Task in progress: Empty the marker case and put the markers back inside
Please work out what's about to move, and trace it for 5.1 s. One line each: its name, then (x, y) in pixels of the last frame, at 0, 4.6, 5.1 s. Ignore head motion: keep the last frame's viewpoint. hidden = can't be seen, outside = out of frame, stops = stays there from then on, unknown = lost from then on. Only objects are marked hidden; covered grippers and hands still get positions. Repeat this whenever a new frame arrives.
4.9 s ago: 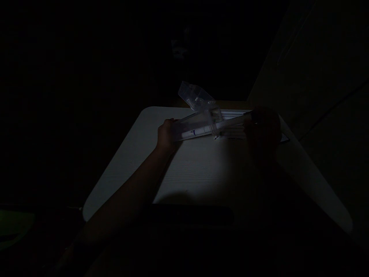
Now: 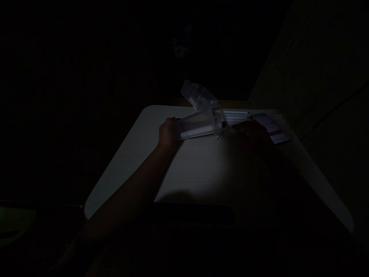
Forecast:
white marker with yellow cap: (240, 129) (203, 130) (203, 130)

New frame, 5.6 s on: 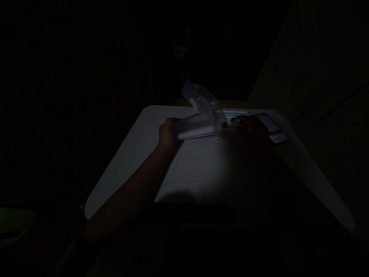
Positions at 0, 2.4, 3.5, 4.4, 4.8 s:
white marker with green cap: (241, 123) hidden (207, 133) (201, 134) (201, 134)
white marker with dark cap: hidden hidden (222, 126) (207, 130) (206, 130)

